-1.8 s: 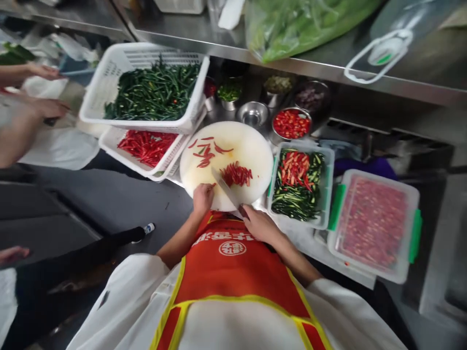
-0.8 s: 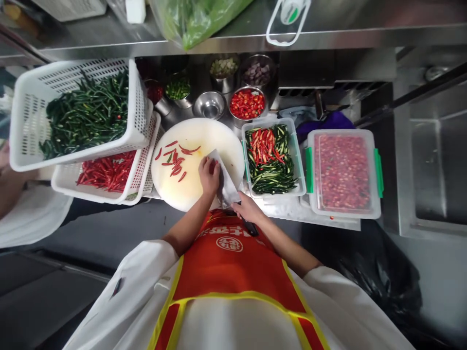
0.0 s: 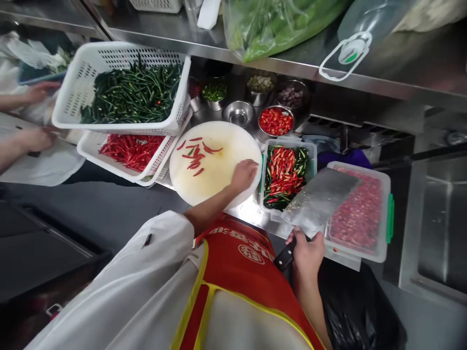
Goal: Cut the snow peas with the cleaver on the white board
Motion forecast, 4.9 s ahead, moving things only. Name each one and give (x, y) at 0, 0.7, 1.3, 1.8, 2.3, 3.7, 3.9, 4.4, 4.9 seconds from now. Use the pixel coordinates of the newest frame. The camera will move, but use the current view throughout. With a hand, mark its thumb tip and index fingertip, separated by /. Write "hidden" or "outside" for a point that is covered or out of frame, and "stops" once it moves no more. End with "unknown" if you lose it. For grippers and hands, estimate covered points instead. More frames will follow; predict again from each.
steel cleaver with black handle: (319, 202) (229, 191) (235, 196) (228, 192) (220, 185) (226, 195) (237, 190) (239, 194) (316, 207)
left hand: (253, 170)/(258, 167) (209, 184)/(213, 183) (213, 186)/(216, 186) (210, 185)/(213, 187) (210, 182)/(213, 185) (194, 167)/(199, 164) (196, 170)/(200, 168) (222, 179)/(224, 178) (282, 181)/(285, 180)
right hand: (294, 225)/(302, 233) (244, 212)/(243, 210) (248, 211)/(242, 207) (246, 206)/(241, 204) (238, 203)/(238, 202) (238, 217)/(241, 217) (244, 215)/(250, 215) (247, 217)/(249, 215) (302, 234)/(308, 242)

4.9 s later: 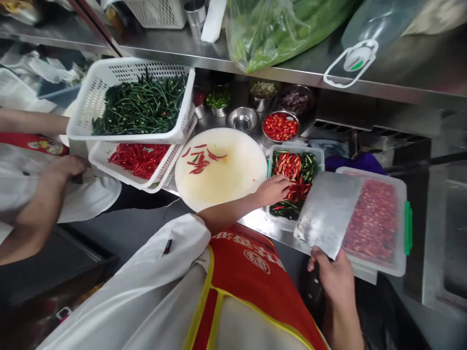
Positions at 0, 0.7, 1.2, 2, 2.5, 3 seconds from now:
steel cleaver with black handle: (328, 216) (243, 183) (220, 180) (197, 190) (171, 186) (228, 173)
handful of loose red chilies: (199, 158) (210, 156) (202, 167) (165, 158) hidden hidden
left hand: (290, 187)/(293, 186) (218, 157)/(214, 149) (217, 175)/(212, 159) (181, 168)/(180, 159) (150, 157)/(155, 159) (151, 172)/(154, 177)
right hand: (314, 245)/(320, 253) (244, 206)/(250, 206) (220, 201)/(227, 200) (200, 212)/(206, 210) (177, 204)/(185, 199) (222, 203)/(230, 198)

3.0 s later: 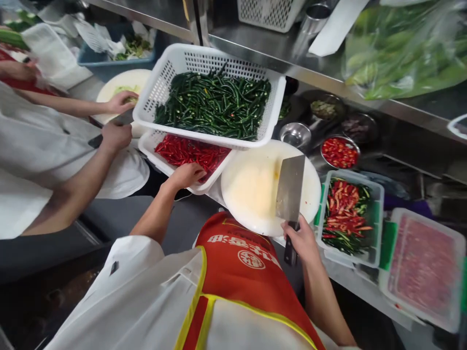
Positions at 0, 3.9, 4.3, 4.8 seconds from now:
stack of clear containers with green clips: hidden (435, 246) (306, 203) (300, 198)
left hand: (205, 173)/(203, 178) (335, 218)/(338, 225) (266, 194)/(262, 194) (294, 225)/(297, 225)

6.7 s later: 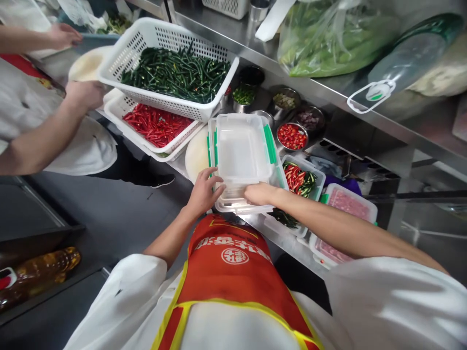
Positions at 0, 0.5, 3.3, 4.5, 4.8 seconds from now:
stack of clear containers with green clips: (243, 160) (249, 158) (234, 146) stops
translucent plastic lid: (244, 199) (253, 195) (365, 244) (291, 193) (292, 192)
left hand: (224, 185)/(223, 183) (225, 173)/(217, 153) (217, 197)/(214, 193) (267, 209)/(259, 204) (261, 206)/(264, 219)
right hand: (249, 201)/(248, 203) (261, 199)/(270, 197) (444, 261)/(435, 270) (299, 164)/(299, 162) (294, 162)/(297, 158)

